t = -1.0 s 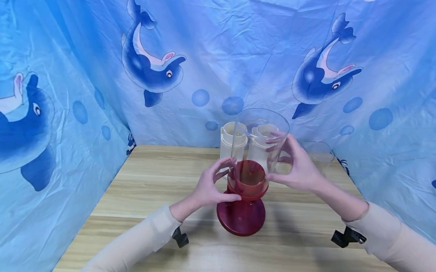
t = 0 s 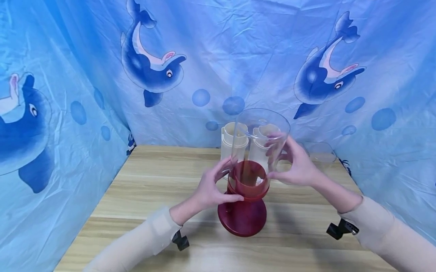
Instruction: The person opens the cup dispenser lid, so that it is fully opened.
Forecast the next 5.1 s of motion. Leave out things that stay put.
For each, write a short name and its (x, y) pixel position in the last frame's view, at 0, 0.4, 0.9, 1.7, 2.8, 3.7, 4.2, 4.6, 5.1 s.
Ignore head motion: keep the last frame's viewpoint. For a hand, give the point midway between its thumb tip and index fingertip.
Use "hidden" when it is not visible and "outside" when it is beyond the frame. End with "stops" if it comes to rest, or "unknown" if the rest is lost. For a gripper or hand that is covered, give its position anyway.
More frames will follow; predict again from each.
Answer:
right hand: (265, 156) (266, 158) (263, 158) (259, 156) (253, 145) (254, 135) (253, 131) (254, 130) (255, 126)

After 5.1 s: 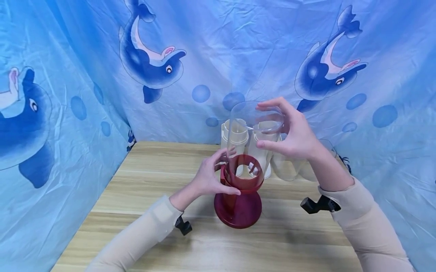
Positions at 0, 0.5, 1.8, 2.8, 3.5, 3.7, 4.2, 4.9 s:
clear plastic dispenser cover: (253, 140) (255, 140) (291, 131) (313, 137) (319, 145) (325, 146) (335, 148) (352, 150)
right hand: (255, 124) (258, 125) (303, 112) (325, 115) (336, 122) (339, 123) (348, 123) (369, 121)

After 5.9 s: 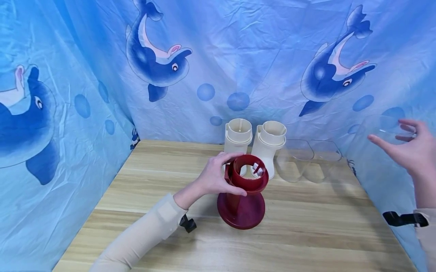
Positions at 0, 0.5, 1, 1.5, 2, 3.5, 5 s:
clear plastic dispenser cover: (368, 154) (360, 152) (356, 155) stops
red cup dispenser base: (243, 193) (243, 193) (242, 193) (242, 193) (243, 195) (237, 201) (231, 197)
left hand: (242, 175) (242, 176) (242, 176) (241, 175) (243, 176) (233, 181) (230, 180)
right hand: (392, 127) (380, 133) (368, 137) stops

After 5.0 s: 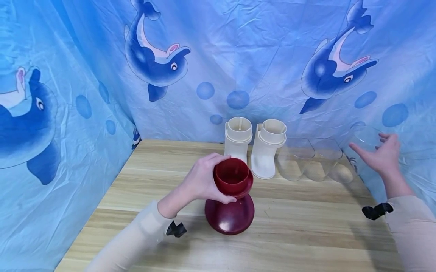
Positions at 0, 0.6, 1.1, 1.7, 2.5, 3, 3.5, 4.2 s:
red cup dispenser base: (230, 196) (223, 186) (210, 175) (206, 173) (202, 171) (201, 156) (202, 150) (205, 149)
left hand: (230, 179) (221, 168) (206, 157) (204, 153) (201, 151) (198, 136) (201, 130) (201, 129)

